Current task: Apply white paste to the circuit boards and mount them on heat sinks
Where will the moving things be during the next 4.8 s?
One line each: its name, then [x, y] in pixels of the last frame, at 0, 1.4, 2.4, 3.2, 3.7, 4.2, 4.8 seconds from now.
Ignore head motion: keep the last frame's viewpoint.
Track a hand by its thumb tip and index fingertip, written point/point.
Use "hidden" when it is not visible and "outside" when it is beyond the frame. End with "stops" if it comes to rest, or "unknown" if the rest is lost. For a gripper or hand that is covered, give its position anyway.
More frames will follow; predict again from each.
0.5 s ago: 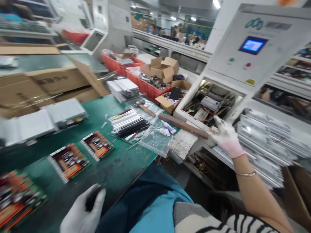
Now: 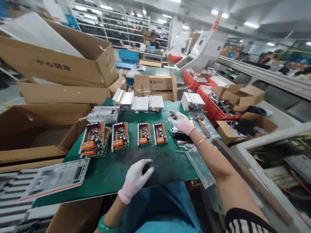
aluminum heat sink with amber tape: [156, 102] [157, 164] stops
thin dark rod: hidden hidden [181, 151] [173, 182] [172, 162] [165, 162] [160, 162]
left hand: [152, 167]/[152, 163] [157, 181]/[159, 178] [159, 180]/[160, 178] [161, 186]/[161, 185] [163, 182]/[163, 179] stops
right hand: [169, 119]/[170, 112] [170, 167]/[170, 172] [176, 142]/[179, 144] [179, 185]/[177, 185] [182, 166]/[177, 164] [174, 164]/[171, 165] [171, 164]/[167, 164]

